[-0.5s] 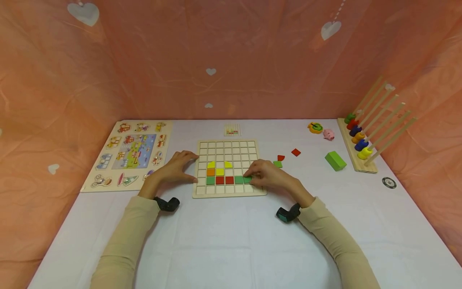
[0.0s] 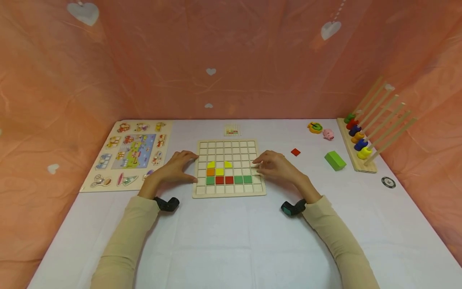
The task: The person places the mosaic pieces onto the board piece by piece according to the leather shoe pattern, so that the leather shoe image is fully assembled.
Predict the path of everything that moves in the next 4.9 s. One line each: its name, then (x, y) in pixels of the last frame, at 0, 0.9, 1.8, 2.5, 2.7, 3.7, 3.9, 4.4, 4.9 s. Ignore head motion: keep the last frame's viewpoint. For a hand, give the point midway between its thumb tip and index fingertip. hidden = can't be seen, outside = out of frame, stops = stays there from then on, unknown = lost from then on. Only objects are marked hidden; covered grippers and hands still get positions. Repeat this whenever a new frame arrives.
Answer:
lime-green square tile: (277, 164) (277, 164) (235, 170) (228, 171) stops
right hand: (253, 169) (274, 165) (231, 172) (226, 175) (228, 171) (254, 158) (270, 152) (288, 149) (292, 151)

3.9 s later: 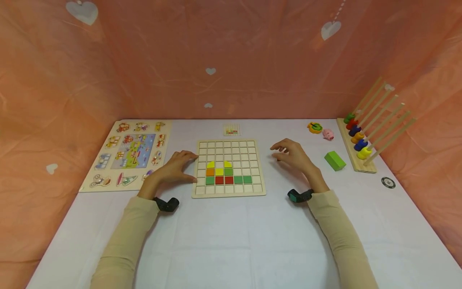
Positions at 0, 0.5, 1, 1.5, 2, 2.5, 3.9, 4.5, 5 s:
red square tile: (295, 152) (295, 152) (296, 151) (284, 150) (254, 159) (238, 171) stops
red quarter-circle tile: (280, 158) (280, 158) (280, 158) (280, 158) (280, 158) (280, 158) (280, 158) (278, 157) (257, 163)
right hand: (270, 153) (288, 149) (291, 151) (280, 150) (249, 162) (234, 171) (272, 151) (274, 157) (253, 165)

